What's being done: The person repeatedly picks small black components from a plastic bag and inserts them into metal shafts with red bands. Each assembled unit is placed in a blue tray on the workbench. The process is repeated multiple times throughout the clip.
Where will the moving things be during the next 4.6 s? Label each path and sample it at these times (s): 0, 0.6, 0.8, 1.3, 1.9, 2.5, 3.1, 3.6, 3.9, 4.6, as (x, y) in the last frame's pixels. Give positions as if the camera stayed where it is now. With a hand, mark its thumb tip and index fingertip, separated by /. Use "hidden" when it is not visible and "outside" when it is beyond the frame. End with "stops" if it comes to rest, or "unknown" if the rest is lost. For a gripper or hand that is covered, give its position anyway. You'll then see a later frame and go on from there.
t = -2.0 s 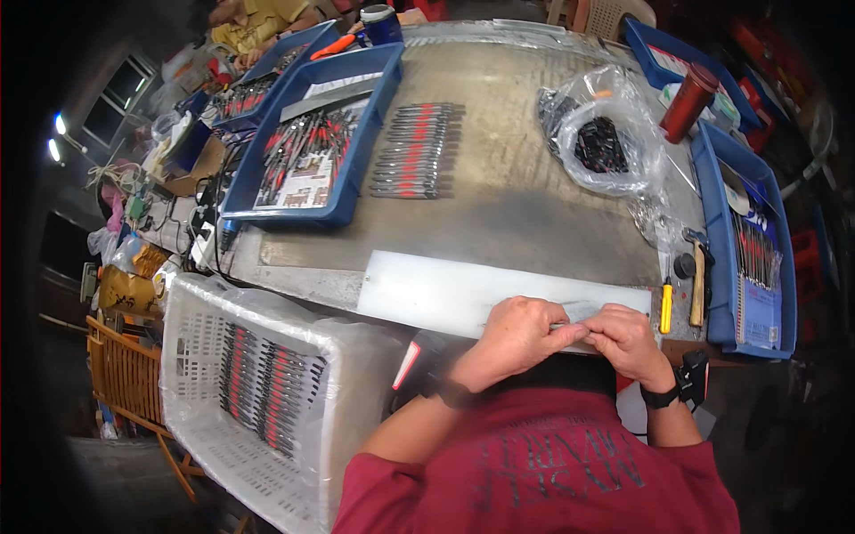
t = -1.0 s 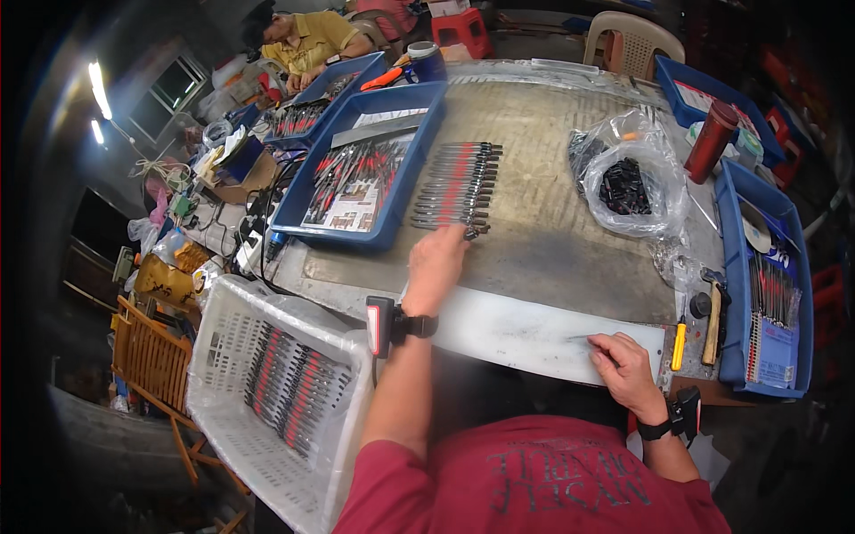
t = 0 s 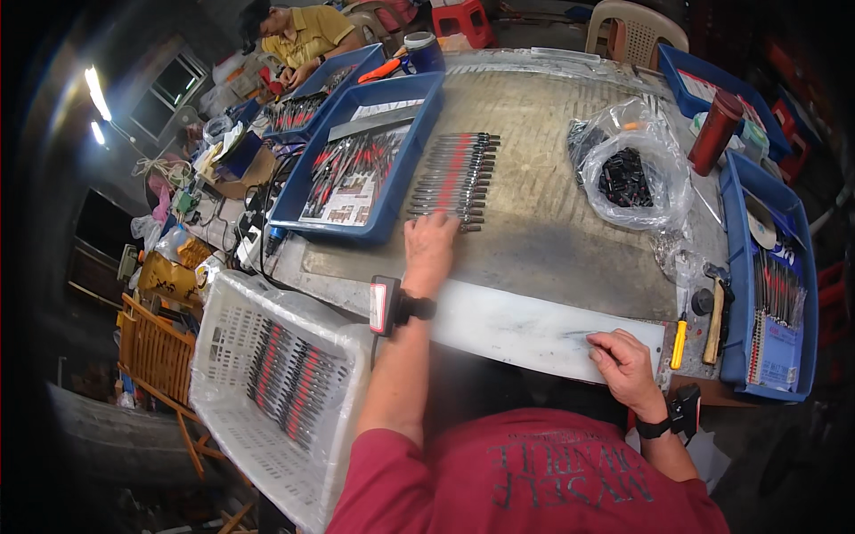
metal shaft with red band: hidden hidden hidden hidden hidden (373, 178) (580, 207) (629, 310) (615, 290) (591, 299)
left hand: (450, 232)/(453, 224) (432, 233)/(432, 232) (431, 220)/(430, 215) (379, 172)/(374, 174) (377, 200)/(371, 204) (366, 178)/(363, 179) (575, 217)/(568, 211) (628, 300)/(627, 291) (617, 286)/(611, 288) (598, 294)/(596, 288)
right hand: (593, 353)/(593, 341) (597, 351)/(596, 341) (598, 351)/(596, 340) (600, 351)/(599, 341) (601, 349)/(601, 342) (602, 348)/(600, 340) (638, 315)/(641, 295) (625, 332)/(632, 320) (686, 321)/(693, 306) (747, 343)/(746, 345)

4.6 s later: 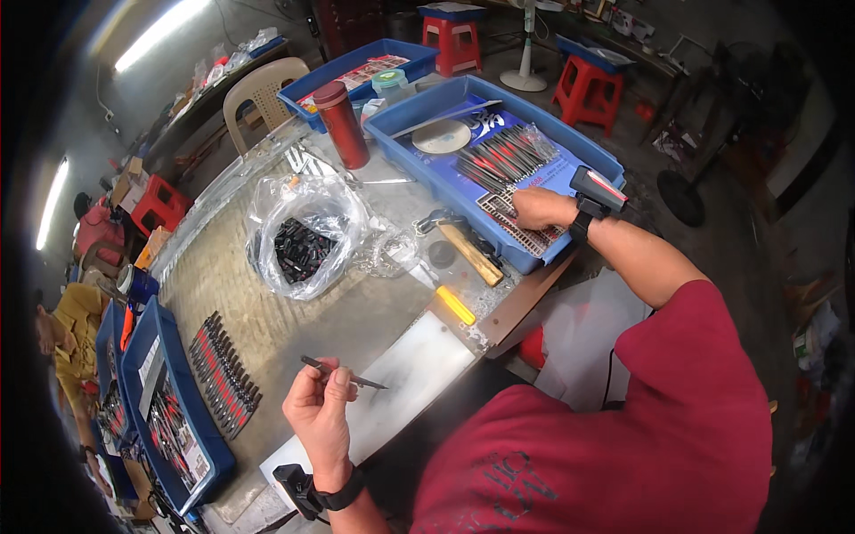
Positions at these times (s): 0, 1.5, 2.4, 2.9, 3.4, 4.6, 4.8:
metal shaft with red band: (342, 375) (359, 367) (380, 385) (382, 384) (383, 385) (375, 374) (366, 376)
metal shaft with red band: hidden (368, 360) (384, 379) (386, 380) (388, 382) (380, 374) (369, 377)
left hand: (340, 369)/(337, 364) (371, 371)/(378, 368) (371, 378)/(379, 375) (374, 378)/(381, 375) (376, 377)/(383, 375) (380, 380)/(367, 375) (373, 383)/(361, 380)
right hand: (526, 216)/(529, 217) (394, 378)/(383, 367) (388, 387)/(386, 387) (391, 387)/(388, 388) (391, 389)/(387, 391) (373, 359)/(382, 361) (358, 339)/(373, 335)

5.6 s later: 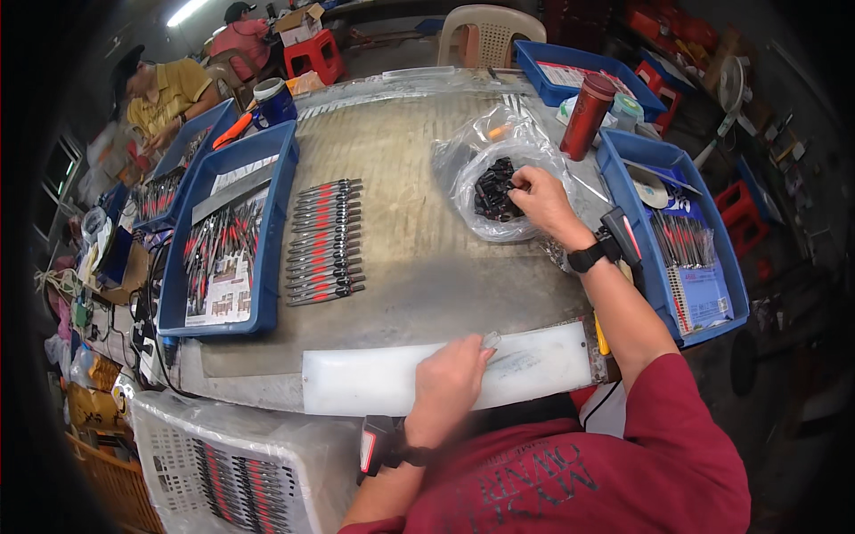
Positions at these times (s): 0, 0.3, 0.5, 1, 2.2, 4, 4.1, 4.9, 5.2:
metal shaft with red band: (485, 346) (483, 343) (483, 343) (495, 357) (498, 374) (489, 357) stops
metal shaft with red band: (488, 348) (486, 346) (486, 345) (497, 361) (500, 376) (490, 359) stops
small black plastic cap: (514, 190) (517, 229) (523, 273) (519, 341) (513, 369) (503, 350) (502, 350) (495, 354) (496, 354)
left hand: (487, 353)/(478, 343) (484, 350)/(476, 341) (484, 349)/(475, 343) (497, 367)/(483, 367) (503, 381)/(498, 364) (491, 365)/(483, 359) stops
right hand: (513, 192)/(516, 184) (522, 215)/(516, 215) (533, 256)/(524, 259) (533, 327)/(522, 327) (526, 371)/(518, 357) (558, 304)/(554, 294) (563, 295)/(558, 287) (574, 251)/(573, 253) (569, 250)/(568, 252)

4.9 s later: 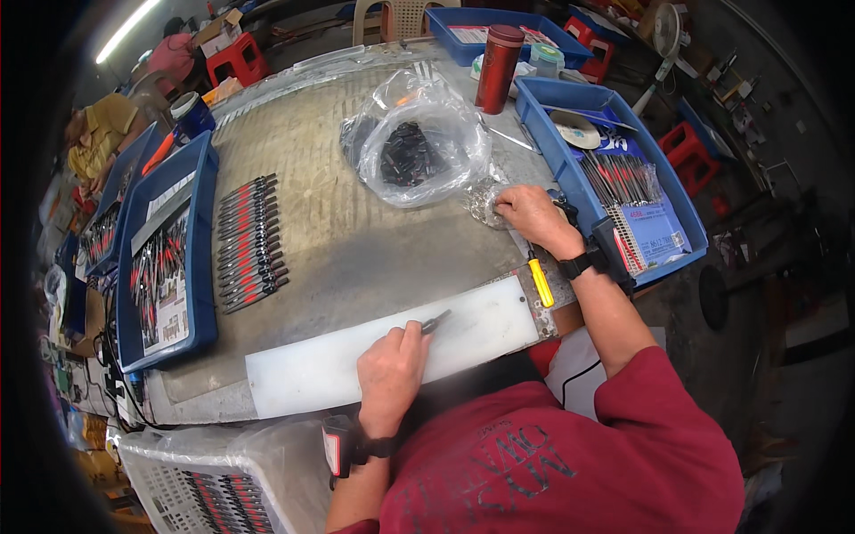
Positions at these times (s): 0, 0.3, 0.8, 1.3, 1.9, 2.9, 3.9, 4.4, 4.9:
right hand: (501, 205)/(502, 207) (496, 205)/(496, 207) (503, 206)/(507, 206) (449, 311)/(455, 304) (447, 315)/(453, 310) (443, 319)/(452, 311) (496, 209)/(499, 209) (499, 204)/(500, 208) (511, 205)/(509, 209)

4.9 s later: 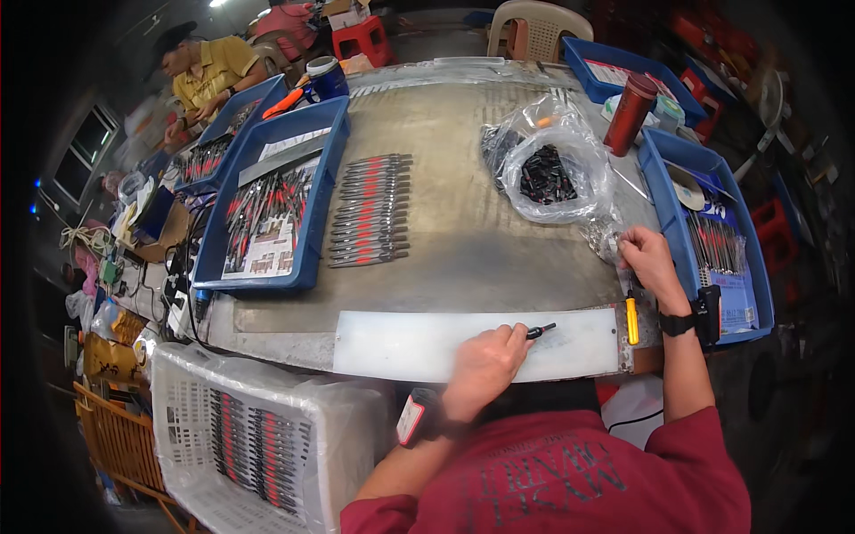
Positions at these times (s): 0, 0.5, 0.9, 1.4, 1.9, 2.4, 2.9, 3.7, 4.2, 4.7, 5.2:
right hand: (621, 244)/(618, 247) (560, 318)/(558, 313) (548, 330)/(548, 326) (548, 332)/(549, 326) (548, 331)/(548, 325) (551, 331)/(551, 327) (547, 331)/(546, 325) (541, 335)/(545, 317) (543, 327)/(538, 322) (544, 324)/(539, 327) (545, 321)/(547, 323)

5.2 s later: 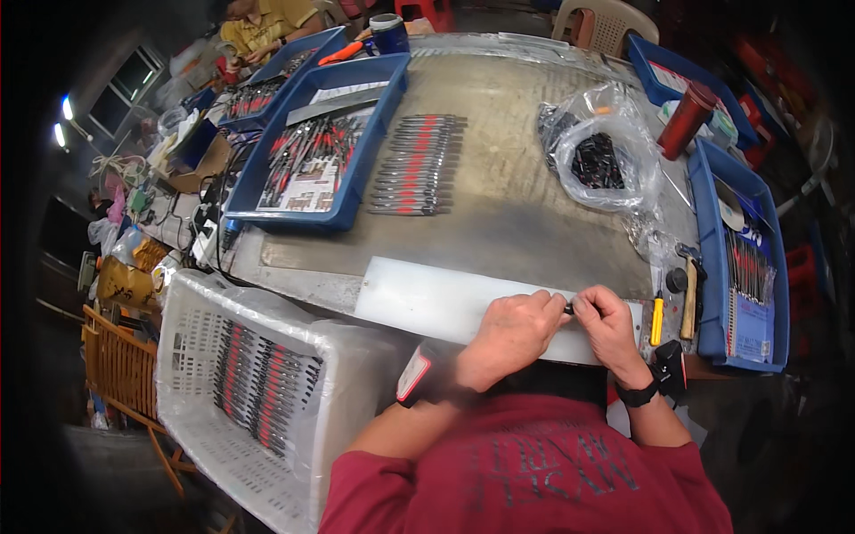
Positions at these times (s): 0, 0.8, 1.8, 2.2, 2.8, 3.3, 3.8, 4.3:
metal shaft with red band: hidden (430, 226) (413, 226) stops
small black plastic cap: (569, 308) (449, 219) (430, 221) stops
left hand: (564, 317)/(551, 313) (440, 233)/(436, 224) (408, 225)/(411, 220) (403, 215)/(411, 204) (336, 159)/(331, 158) (340, 186)/(335, 187) (340, 184)/(335, 184) (324, 166)/(321, 167)

